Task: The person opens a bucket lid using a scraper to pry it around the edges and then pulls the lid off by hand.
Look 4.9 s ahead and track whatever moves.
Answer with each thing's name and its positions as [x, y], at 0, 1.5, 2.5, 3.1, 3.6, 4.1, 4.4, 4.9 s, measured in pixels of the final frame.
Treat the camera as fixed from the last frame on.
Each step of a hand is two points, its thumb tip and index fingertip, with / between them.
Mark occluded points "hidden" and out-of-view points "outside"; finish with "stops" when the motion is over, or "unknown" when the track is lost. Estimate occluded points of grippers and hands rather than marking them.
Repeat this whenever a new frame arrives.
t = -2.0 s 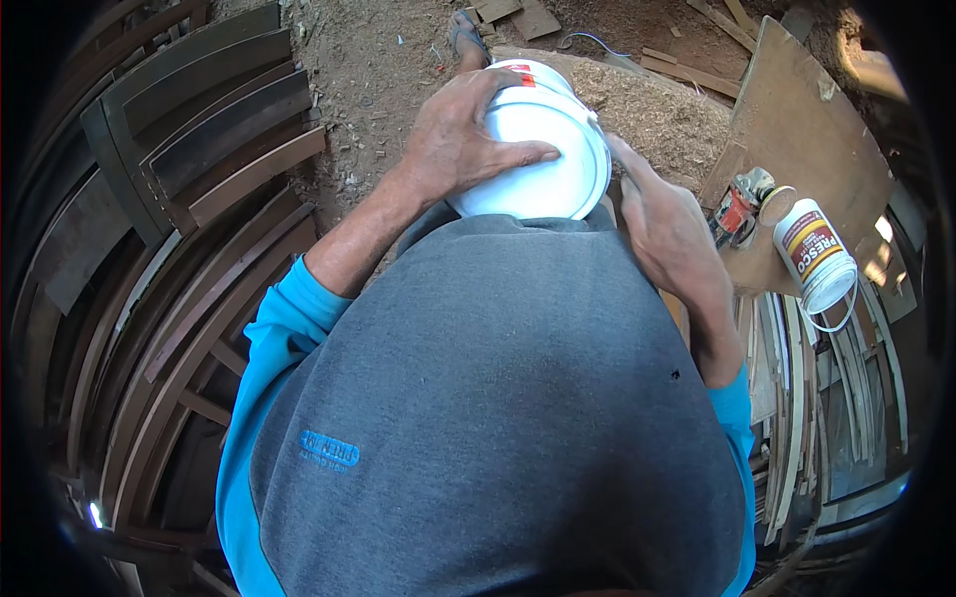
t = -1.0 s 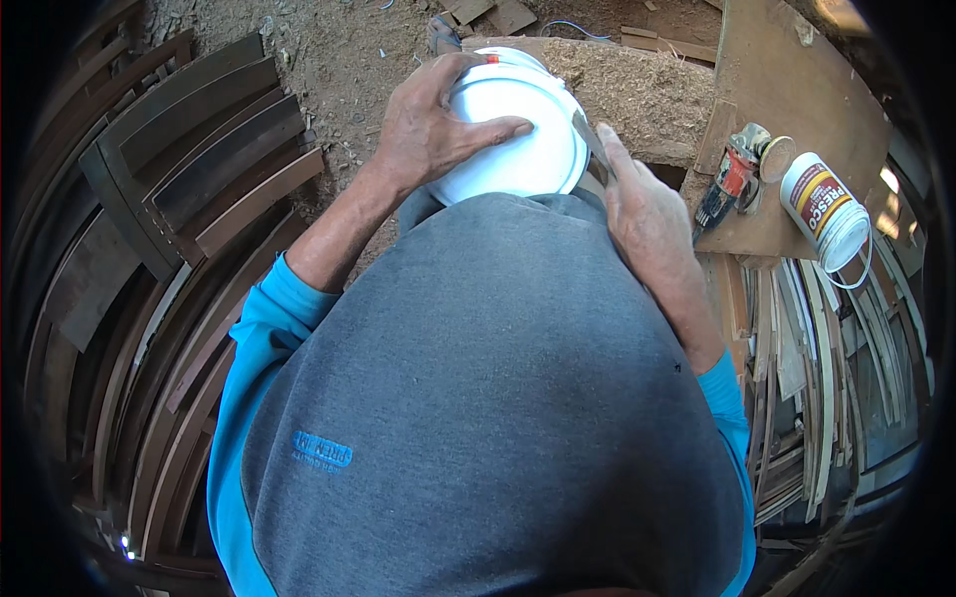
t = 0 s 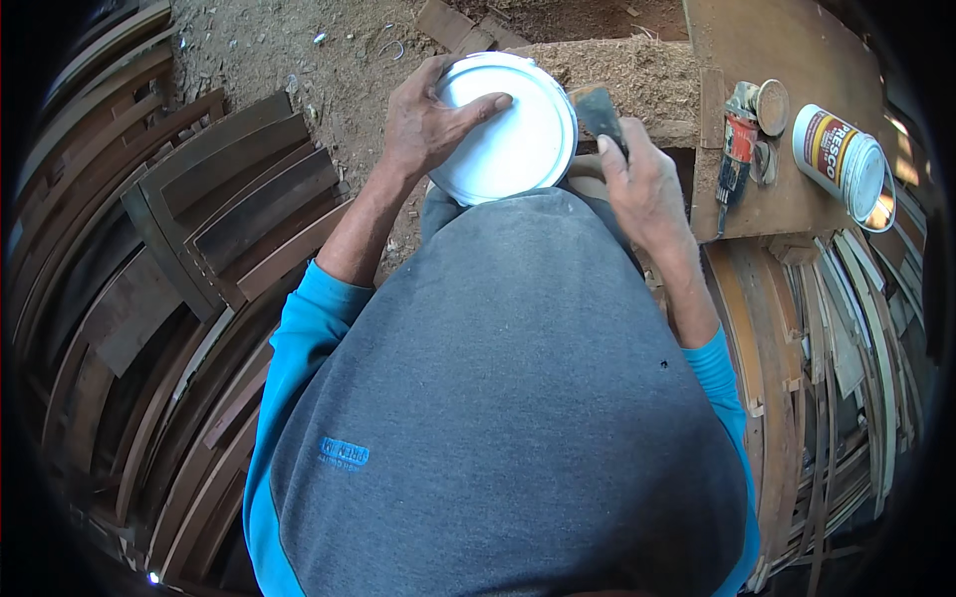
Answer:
metal scraper with wooden handle: [600, 119] [594, 111] [584, 159] [596, 133] [599, 112] [606, 134] [601, 142] [597, 146]
right hand: [609, 141]/[615, 133] [598, 134]/[616, 137] [579, 174]/[595, 156] [597, 144]/[602, 148] [602, 117]/[611, 132] [606, 155]/[619, 152] [600, 165]/[614, 158] [594, 172]/[607, 165]

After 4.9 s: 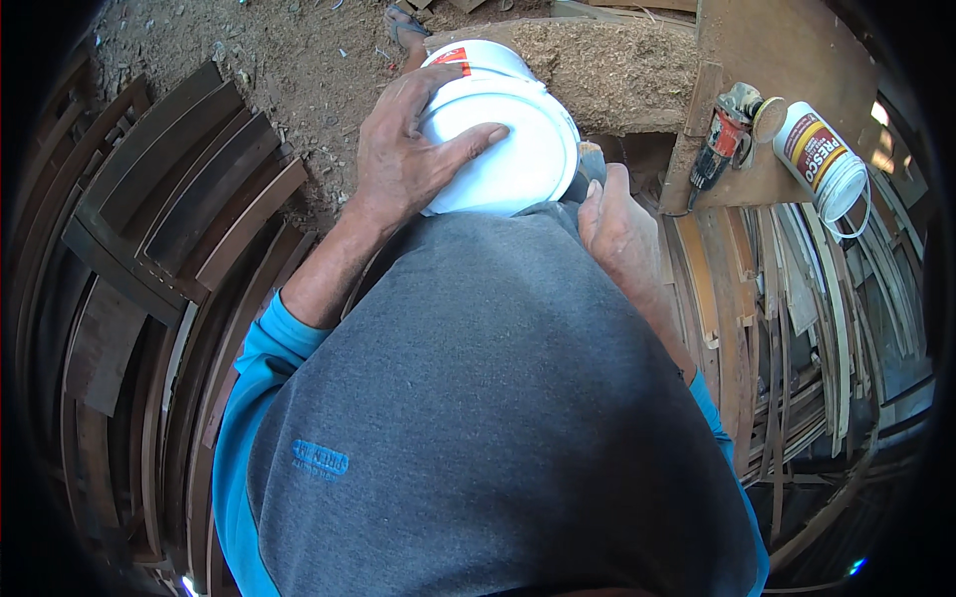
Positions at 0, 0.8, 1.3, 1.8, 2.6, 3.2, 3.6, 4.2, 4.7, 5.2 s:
white plastic bucket with red label: [484, 61] [494, 67] [510, 70] [504, 69] [499, 67] [499, 63] [492, 65] [478, 71] stops
metal scraper with wooden handle: [592, 164] [585, 155] [572, 132] [564, 125] [581, 133] [580, 116] [593, 98] [587, 87] [578, 99] [582, 133]
left hand: [488, 132]/[464, 76] [479, 106]/[474, 68] [499, 111]/[474, 73] [500, 109]/[480, 75] [472, 85]/[473, 75] [471, 80]/[474, 72] [465, 87]/[469, 70] [433, 130]/[434, 98] [430, 128]/[428, 97] [441, 128]/[432, 96]
right hand: [587, 193]/[600, 186] [582, 171]/[581, 180] [591, 166]/[590, 129] [589, 160]/[591, 143] [601, 154]/[605, 147] [591, 130]/[605, 134] [583, 114]/[617, 124] [569, 105]/[603, 123] [562, 87]/[572, 109] [593, 147]/[598, 133]

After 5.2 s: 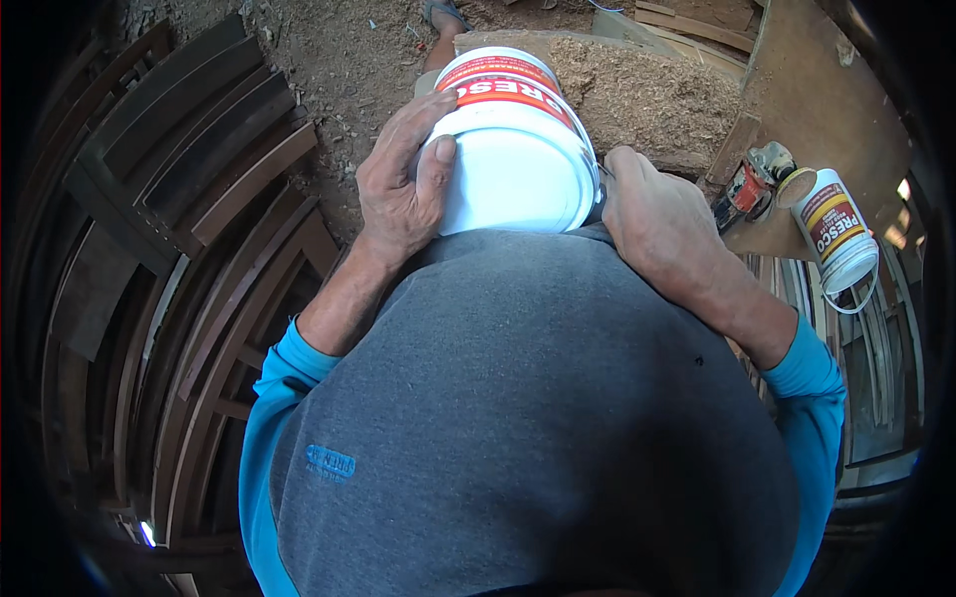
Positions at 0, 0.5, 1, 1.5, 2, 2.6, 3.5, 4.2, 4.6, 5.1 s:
white plastic bucket with red label: [505, 87] [493, 89] [483, 97] [518, 101] [538, 103] [554, 109] [573, 120] [566, 116] [578, 125] [573, 115]
round white bucket lid: [509, 176] [505, 178] [490, 188] [503, 186] [503, 183] [493, 185] [488, 171] stops
metal scraper with wooden handle: [603, 175] [606, 156] [609, 136] [618, 185] [616, 180] [613, 191] [607, 182] [594, 191] [605, 188] [601, 186]
left hand: [455, 146]/[452, 106] [462, 146]/[459, 102] [441, 171]/[430, 123] [471, 145]/[467, 103] [464, 136]/[462, 99] [452, 173]/[402, 106] [470, 166]/[417, 91] [477, 170]/[439, 85] [489, 167]/[447, 82] [485, 168]/[439, 75]
right hand: [612, 192]/[620, 178] [601, 173]/[617, 169] [601, 149]/[606, 152] [613, 188]/[606, 209] [604, 190]/[601, 203] [617, 184]/[599, 188] [599, 196]/[589, 197] [593, 208]/[564, 194] [596, 205]/[598, 176] [597, 198]/[569, 195]

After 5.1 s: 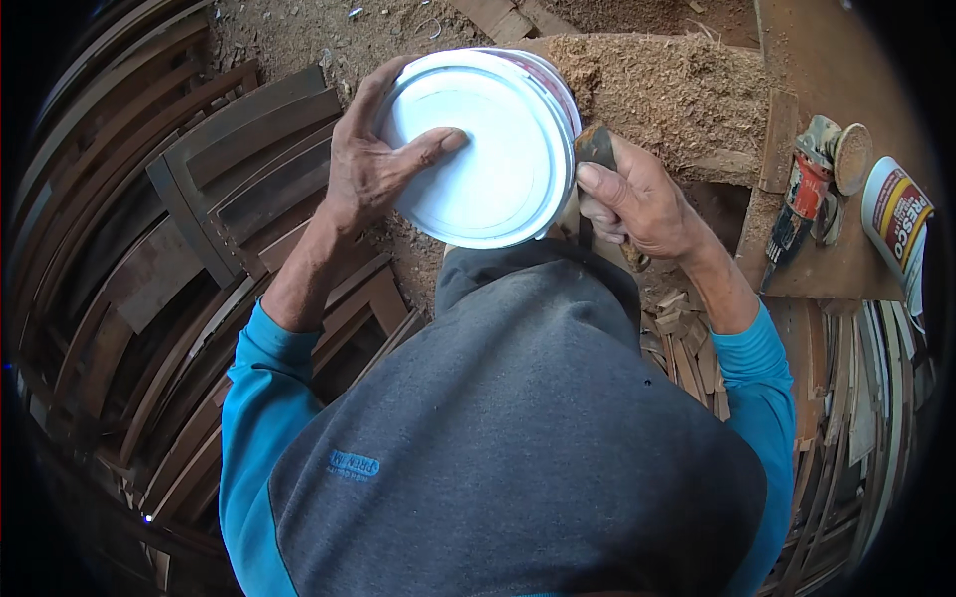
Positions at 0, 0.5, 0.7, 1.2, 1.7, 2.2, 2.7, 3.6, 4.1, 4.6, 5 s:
white plastic bucket with red label: [553, 82] [556, 87] [560, 93] [562, 97] [565, 102] [480, 91] [388, 91] [403, 86] stops
round white bucket lid: [476, 149] [476, 147] [475, 147] [471, 142] [477, 146] [485, 145] [475, 163] [482, 152] [480, 160] [474, 166] [473, 171]
metal scraper with wooden handle: [596, 152] [603, 161] [602, 154] [593, 135] [603, 151] [615, 145] [610, 142] [617, 166] [592, 169] [587, 188] [589, 184]
left hand: [460, 141]/[414, 60] [463, 136]/[418, 58] [463, 133]/[418, 57] [466, 125]/[420, 51] [438, 110]/[417, 60] [451, 111]/[428, 59] [553, 128]/[570, 98] [598, 120]/[574, 101] [591, 113]/[568, 97] [601, 111]/[564, 99] [601, 123]/[557, 111]
right hand: [587, 160]/[565, 174] [586, 168]/[585, 163] [588, 173]/[588, 171] [582, 172]/[601, 161] [603, 183]/[590, 202] [600, 176]/[625, 179] [596, 171]/[622, 176] [602, 192]/[616, 201] [598, 208]/[626, 211] [589, 230]/[617, 230] [607, 235]/[616, 231]

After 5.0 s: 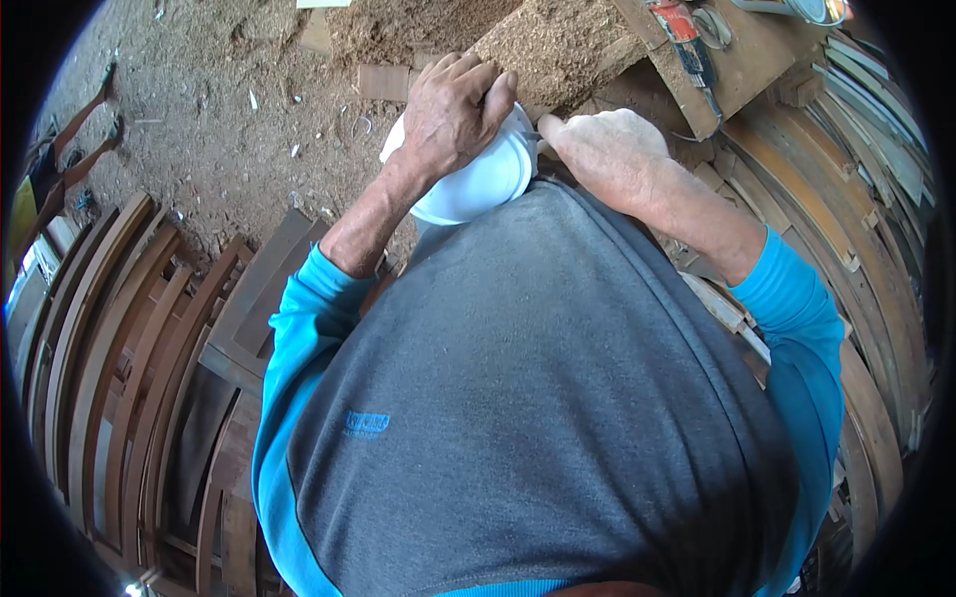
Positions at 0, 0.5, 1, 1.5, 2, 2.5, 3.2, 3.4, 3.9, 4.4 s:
white plastic bucket with red label: [394, 140] [388, 146] [390, 143] [390, 139] [392, 130] [487, 111] [468, 140] [459, 142] [470, 108] [462, 111]
round white bucket lid: [466, 164] [462, 166] [462, 161] [462, 163] [463, 162] [472, 179] [489, 224] [481, 236] [457, 196] [481, 240]
metal scraper with wooden handle: [538, 131] [568, 77] [540, 37] [545, 45] stops
left hand: [512, 87]/[486, 100] [504, 79]/[477, 94] [505, 72]/[480, 88] [503, 75]/[477, 93] [518, 92]/[482, 103] [495, 118]/[457, 139] [492, 180]/[459, 201] [503, 208]/[477, 195] [470, 160]/[447, 122] [459, 212]/[457, 213]
right hand: [567, 145]/[571, 141] [572, 95]/[582, 96] [537, 74]/[542, 67] [527, 99]/[532, 95] [508, 111]/[507, 102] [507, 107]/[494, 96] [504, 102]/[493, 102] [506, 108]/[492, 99] [503, 101]/[502, 101] [510, 95]/[513, 101]

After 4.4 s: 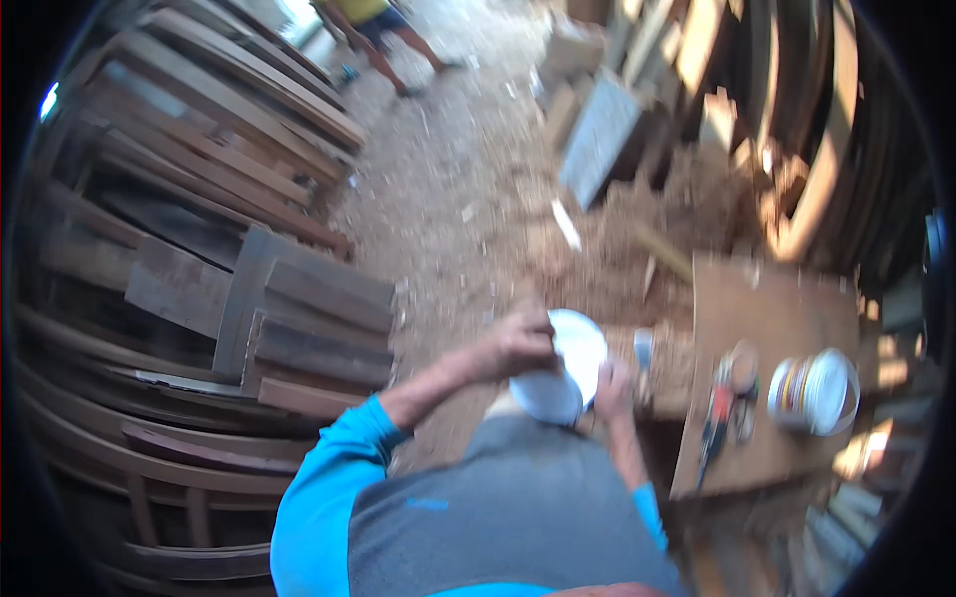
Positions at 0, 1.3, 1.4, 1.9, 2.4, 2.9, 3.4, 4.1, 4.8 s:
white plastic bucket with red label: [575, 349] [554, 365] [553, 365] [550, 365] [552, 365] [582, 351] [558, 371] [557, 370] [581, 362]
round white bucket lid: [544, 388] [513, 406] [503, 407] [363, 436] [406, 380] [533, 369] [551, 363] [553, 361] [563, 367]
left hand: [549, 367]/[552, 363] [491, 392]/[502, 379] [480, 393]/[491, 380] [363, 417]/[356, 413] [375, 359]/[371, 363] [490, 345]/[490, 350] [509, 336]/[502, 339] [511, 334]/[511, 337] [574, 335]/[571, 289]
right hand: [605, 363]/[600, 371] [594, 357]/[590, 348] [593, 357]/[590, 348] [594, 356]/[592, 351] [599, 358]/[599, 355] [601, 357]/[596, 359] [592, 364]/[595, 356] [614, 363]/[599, 363] [660, 353]/[603, 357]

